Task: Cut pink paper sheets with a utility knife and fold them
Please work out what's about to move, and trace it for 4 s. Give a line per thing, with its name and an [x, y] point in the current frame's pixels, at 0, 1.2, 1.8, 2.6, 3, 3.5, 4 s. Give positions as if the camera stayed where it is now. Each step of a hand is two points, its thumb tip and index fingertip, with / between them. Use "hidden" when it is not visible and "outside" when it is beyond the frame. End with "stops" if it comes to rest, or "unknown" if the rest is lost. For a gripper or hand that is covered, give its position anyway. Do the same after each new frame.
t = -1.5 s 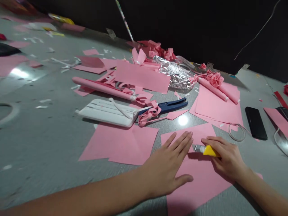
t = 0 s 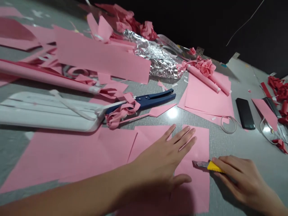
yellow utility knife: [214, 167] [212, 172] [214, 170] [218, 170] [219, 169] [222, 170] [227, 171]
pink paper piece with a diagonal crease: [191, 168] [194, 163] [195, 164] [196, 164] [195, 163] [195, 164] [193, 164]
left hand: [190, 179]/[196, 141] [187, 172]/[196, 140] [188, 174]/[196, 140] [183, 170]/[195, 139] [185, 170]/[195, 138] [178, 170]/[194, 139] [183, 170]/[195, 139]
right hand: [218, 172]/[209, 162] [228, 176]/[212, 167] [224, 175]/[214, 165] [227, 177]/[216, 165] [227, 174]/[218, 164] [231, 175]/[220, 164] [235, 176]/[223, 166]

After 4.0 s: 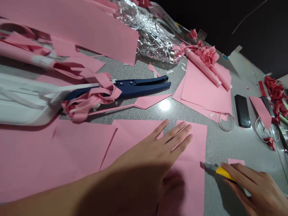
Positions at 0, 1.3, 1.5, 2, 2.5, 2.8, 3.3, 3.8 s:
yellow utility knife: [224, 173] [223, 152] [224, 152] [216, 160] [211, 160] [212, 159] [214, 162] [216, 162]
pink paper piece with a diagonal crease: [187, 165] [197, 185] [191, 157] [187, 161] [187, 161] [188, 161] [187, 165] [188, 164]
left hand: [176, 171]/[191, 138] [182, 183]/[181, 182] [179, 165]/[182, 152] [185, 172]/[188, 134] [186, 175]/[188, 132] [185, 175]/[188, 133] [185, 179]/[190, 138] [182, 179]/[191, 139]
right hand: [233, 179]/[220, 167] [216, 154]/[211, 143] [216, 155]/[213, 145] [216, 165]/[213, 157] [214, 164]/[208, 155] [216, 163]/[208, 155] [220, 168]/[210, 158] [221, 168]/[211, 157]

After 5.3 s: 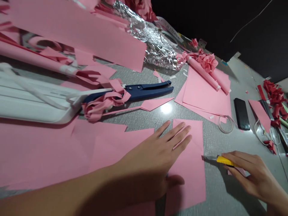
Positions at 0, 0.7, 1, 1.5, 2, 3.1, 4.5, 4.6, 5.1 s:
yellow utility knife: [225, 161] [234, 155] [229, 151] [225, 151] [232, 135] [219, 134] [203, 188] [203, 191] [201, 186]
pink paper sheet: [124, 165] [124, 165] [124, 165] [124, 165] [124, 165] [164, 160] [178, 184] [179, 183] [180, 180]
pink paper piece with a diagonal crease: [187, 163] [188, 163] [190, 135] [187, 143] [193, 140] [203, 123] stops
pink paper square: hidden hidden [187, 184] [189, 175] [193, 164] [196, 138] stops
left hand: [181, 176]/[191, 138] [183, 184]/[191, 135] [184, 189]/[191, 133] [184, 166]/[189, 143] [188, 180]/[190, 146] [147, 206]/[170, 180] [183, 196]/[185, 145] [183, 195]/[185, 145] [184, 196]/[188, 148]
right hand: [229, 167]/[218, 156] [229, 158]/[226, 153] [222, 154]/[217, 149] [221, 154]/[216, 147] [228, 135]/[227, 132] [214, 137]/[210, 132] [215, 189]/[202, 181] [215, 192]/[202, 184] [214, 184]/[197, 174]

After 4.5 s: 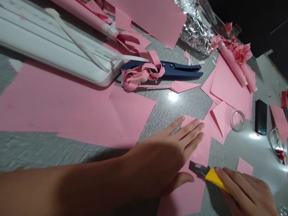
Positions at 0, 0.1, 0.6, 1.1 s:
right hand: [229, 182]/[216, 171] [229, 185]/[216, 174] [227, 178]/[217, 164] [226, 175]/[213, 162]

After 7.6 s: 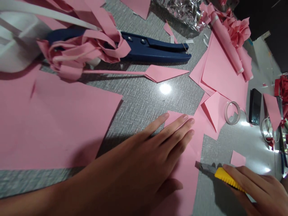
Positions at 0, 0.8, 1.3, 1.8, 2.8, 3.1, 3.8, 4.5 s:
yellow utility knife: hidden hidden [240, 153] [230, 152] [211, 167] [212, 167] [212, 168] [215, 171]
pink paper sheet: [181, 168] [178, 170] [178, 163] [175, 165] [182, 167] [180, 167] [179, 169] [183, 166]
left hand: [187, 179]/[194, 136] [185, 175]/[194, 131] [176, 177]/[181, 175] [170, 168]/[182, 157] [176, 173]/[196, 137] [174, 176]/[197, 138] [177, 176]/[196, 140] [178, 183]/[198, 141]

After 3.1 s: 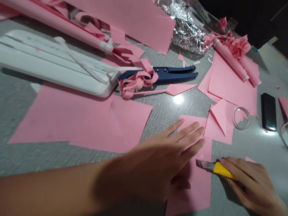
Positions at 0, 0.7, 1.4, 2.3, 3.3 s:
yellow utility knife: [222, 170] [222, 170] [225, 172] [232, 172] hidden
left hand: [187, 173]/[205, 140] [189, 173]/[205, 142] [190, 179]/[207, 142] [192, 180]/[207, 143] [192, 185]/[206, 142]
right hand: [230, 172]/[220, 164] [232, 174]/[220, 163] [237, 177]/[222, 165] [246, 176]/[230, 167] unknown

